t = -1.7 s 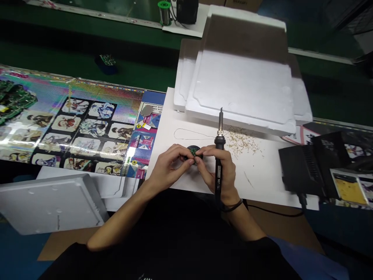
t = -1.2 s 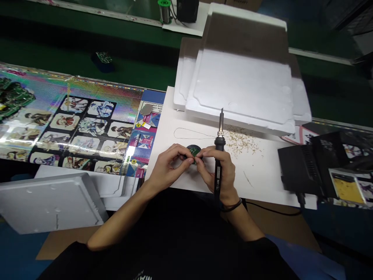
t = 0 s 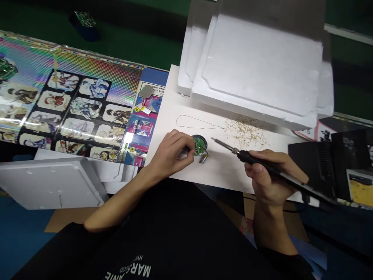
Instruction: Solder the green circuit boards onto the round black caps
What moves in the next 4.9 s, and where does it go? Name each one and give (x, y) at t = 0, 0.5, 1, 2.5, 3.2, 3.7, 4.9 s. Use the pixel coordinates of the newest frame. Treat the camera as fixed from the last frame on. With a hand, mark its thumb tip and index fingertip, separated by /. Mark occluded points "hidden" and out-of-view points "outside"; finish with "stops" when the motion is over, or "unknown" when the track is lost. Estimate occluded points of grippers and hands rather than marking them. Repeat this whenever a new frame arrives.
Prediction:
black soldering iron: (259, 163) (242, 163) (239, 160) hidden (229, 153) (253, 181) (240, 198)
right hand: (249, 162)/(251, 153) (234, 164)/(233, 155) (231, 161)/(230, 153) unknown

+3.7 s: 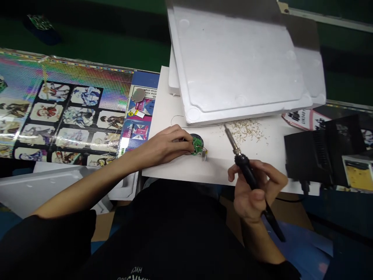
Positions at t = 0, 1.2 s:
black soldering iron: (249, 176) (239, 194)
right hand: (251, 190)/(256, 166) (225, 179)/(226, 177)

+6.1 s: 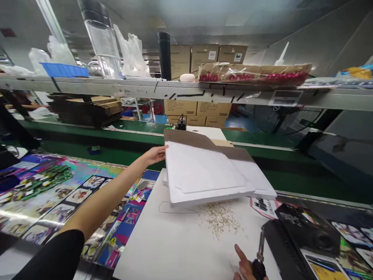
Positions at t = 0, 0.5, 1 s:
white foam tray: (203, 165) (218, 167) (215, 171)
left hand: (168, 144)/(169, 146) (186, 160)/(181, 162) (188, 180)/(188, 176)

